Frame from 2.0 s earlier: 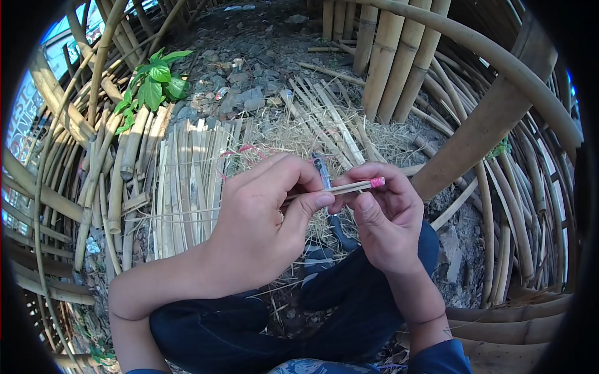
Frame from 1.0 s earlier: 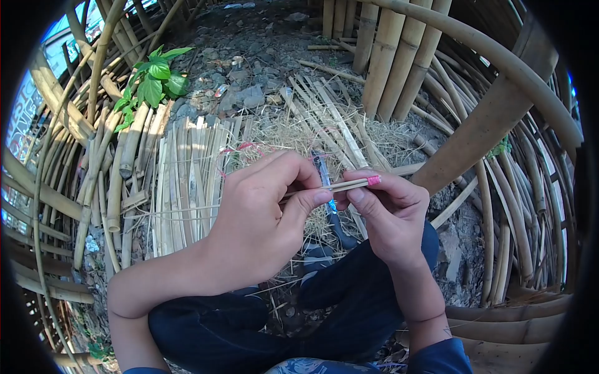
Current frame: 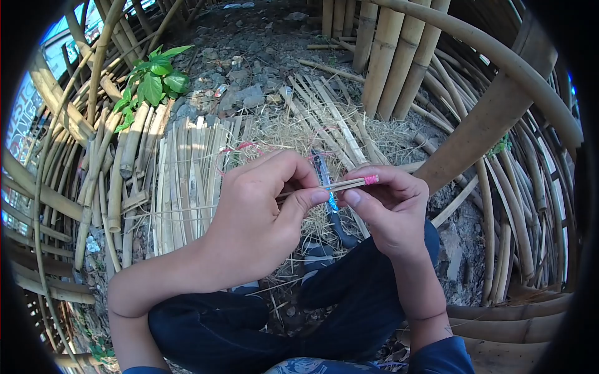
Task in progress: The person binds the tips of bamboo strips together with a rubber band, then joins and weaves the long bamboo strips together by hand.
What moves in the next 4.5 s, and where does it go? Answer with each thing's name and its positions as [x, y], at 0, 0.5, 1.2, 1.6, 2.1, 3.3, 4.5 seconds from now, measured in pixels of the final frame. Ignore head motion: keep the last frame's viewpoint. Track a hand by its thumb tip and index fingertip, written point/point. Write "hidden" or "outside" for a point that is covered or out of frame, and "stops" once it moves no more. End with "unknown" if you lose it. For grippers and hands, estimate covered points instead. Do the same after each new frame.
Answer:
right hand: [350, 196]/[350, 174] [350, 198]/[352, 174] [353, 196]/[345, 174] [350, 190]/[335, 174] [351, 187]/[342, 180] [351, 190]/[344, 184] [344, 190]/[339, 186]

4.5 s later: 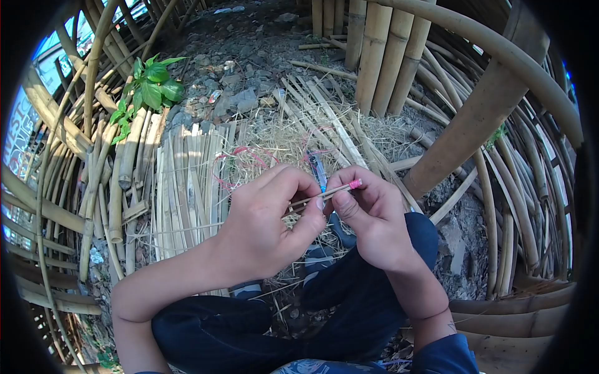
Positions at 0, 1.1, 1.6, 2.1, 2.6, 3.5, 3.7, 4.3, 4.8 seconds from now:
pair of thin bamboo strips with a pink-bound tip: [320, 195] [334, 190] [333, 192] [311, 200] [316, 203] [320, 201] [325, 202] [327, 193] [326, 188]
left hand: [314, 204]/[312, 194] [298, 222]/[301, 204] [310, 203]/[314, 188] [302, 214]/[303, 204] [318, 213]/[315, 211] [317, 212]/[313, 213] [317, 215]/[319, 208] [318, 209]/[322, 198] [311, 205]/[315, 196]
right hand: [330, 194]/[326, 190] [329, 195]/[324, 195] [325, 199]/[323, 197] [331, 196]/[327, 195] [328, 199]/[326, 200] [350, 210]/[349, 195] [352, 215]/[351, 196] [354, 200]/[357, 185] [356, 186]/[367, 175]

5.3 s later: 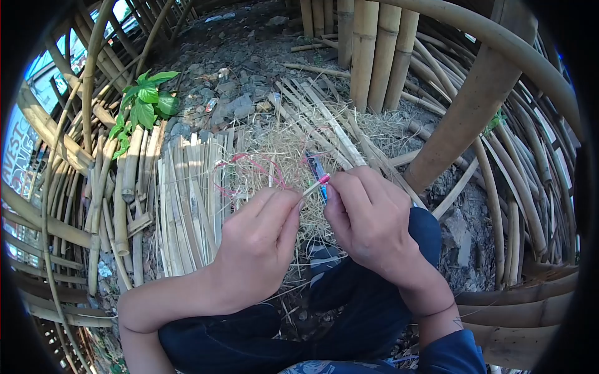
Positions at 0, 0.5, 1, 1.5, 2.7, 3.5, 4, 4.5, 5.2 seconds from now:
pair of thin bamboo strips with a pink-bound tip: [308, 191] [303, 201] [193, 244] [222, 192] [208, 170] [274, 173] [242, 182] [158, 151] [200, 131]
left hand: [296, 206]/[300, 198] [291, 224]/[296, 211] [257, 229]/[255, 219] [184, 212]/[184, 202] [188, 212]/[191, 214] [227, 280]/[238, 285] [212, 248]/[218, 258] [170, 151]/[180, 154] [209, 145]/[222, 145]
right hand: [332, 195]/[342, 188] [343, 191]/[356, 187] [383, 166]/[381, 169] [426, 128]/[421, 134] [301, 141]/[289, 153] [383, 98]/[366, 93] [334, 117]/[326, 125] [217, 218]/[219, 218] [246, 205]/[244, 213]

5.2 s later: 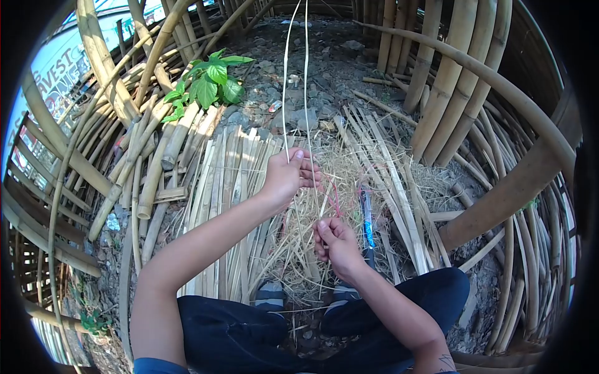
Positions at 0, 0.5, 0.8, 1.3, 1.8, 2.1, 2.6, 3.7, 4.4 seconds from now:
pair of thin bamboo strips with a pink-bound tip: [297, 136] [294, 142] [292, 145] [293, 143] [294, 139] [295, 138] [308, 141] [319, 166] [321, 165]
left hand: [301, 152]/[312, 157] [294, 156]/[306, 162] [296, 159]/[310, 167] [294, 156]/[311, 166] [289, 153]/[309, 165] [299, 160]/[310, 169] [324, 208]/[328, 212] [319, 203]/[323, 208] [324, 207]/[326, 213]
right hand: [320, 222]/[314, 228] [326, 222]/[316, 224] [325, 225]/[315, 229] [328, 225]/[318, 229] [335, 221]/[323, 227] [334, 223]/[323, 226] [337, 219]/[327, 221] [342, 213]/[329, 219] [342, 214]/[330, 218]

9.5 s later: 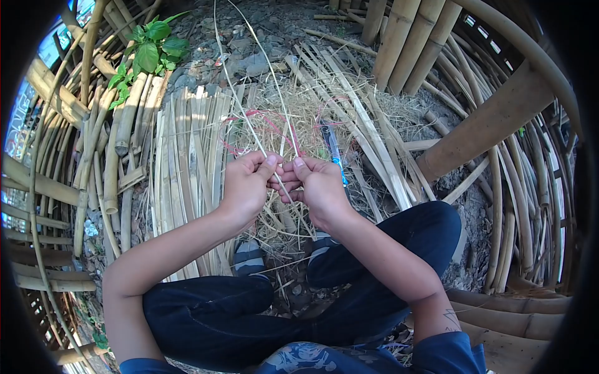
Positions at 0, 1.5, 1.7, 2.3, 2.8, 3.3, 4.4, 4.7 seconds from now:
pair of thin bamboo strips with a pink-bound tip: [262, 103] [253, 104] [248, 112] [255, 129] [254, 132] [252, 132] [254, 141] [252, 140]
left hand: [273, 156]/[282, 163] [233, 124]/[247, 126] [221, 109]/[236, 111] [242, 133]/[255, 137] [249, 139]/[261, 141] [254, 145]/[265, 147] [250, 157]/[263, 157] [248, 155]/[262, 155]
right hand: [297, 158]/[280, 169] [311, 163]/[313, 171] [306, 180]/[305, 183] [288, 211]/[289, 212] [285, 216]/[285, 217] [284, 218]/[285, 218] stops

